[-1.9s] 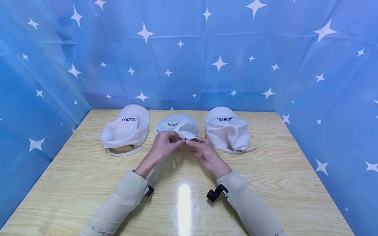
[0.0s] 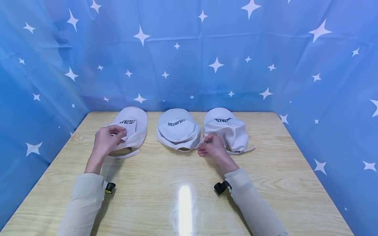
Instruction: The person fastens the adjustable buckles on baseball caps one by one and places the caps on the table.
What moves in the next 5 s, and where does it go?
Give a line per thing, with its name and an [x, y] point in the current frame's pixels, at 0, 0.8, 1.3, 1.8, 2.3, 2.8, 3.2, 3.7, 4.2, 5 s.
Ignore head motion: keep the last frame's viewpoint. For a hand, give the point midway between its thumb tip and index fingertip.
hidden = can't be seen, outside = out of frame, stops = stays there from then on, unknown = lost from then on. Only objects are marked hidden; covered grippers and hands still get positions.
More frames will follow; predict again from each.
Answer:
white Colorado baseball cap: [125, 131] [125, 131] [126, 131] [129, 133] [137, 138] [142, 145] [144, 150] [145, 150] [146, 151] [141, 151]
left hand: [130, 132] [131, 142] [131, 141] [135, 138] [145, 141] [155, 144] [160, 143] [162, 143] [161, 142] [179, 175]
right hand: [206, 144] [203, 143] [202, 143] [198, 144] [192, 149] [184, 155] [173, 162] [171, 159] [168, 155] [171, 152]

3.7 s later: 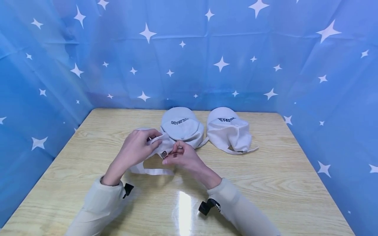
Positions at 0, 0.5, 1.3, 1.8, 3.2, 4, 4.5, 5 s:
left hand: [166, 141] [165, 140] [182, 173] [180, 174] [173, 161] [173, 160] [174, 159] [175, 156]
right hand: [174, 157] [171, 153] [174, 150] [175, 150] [180, 146] stops

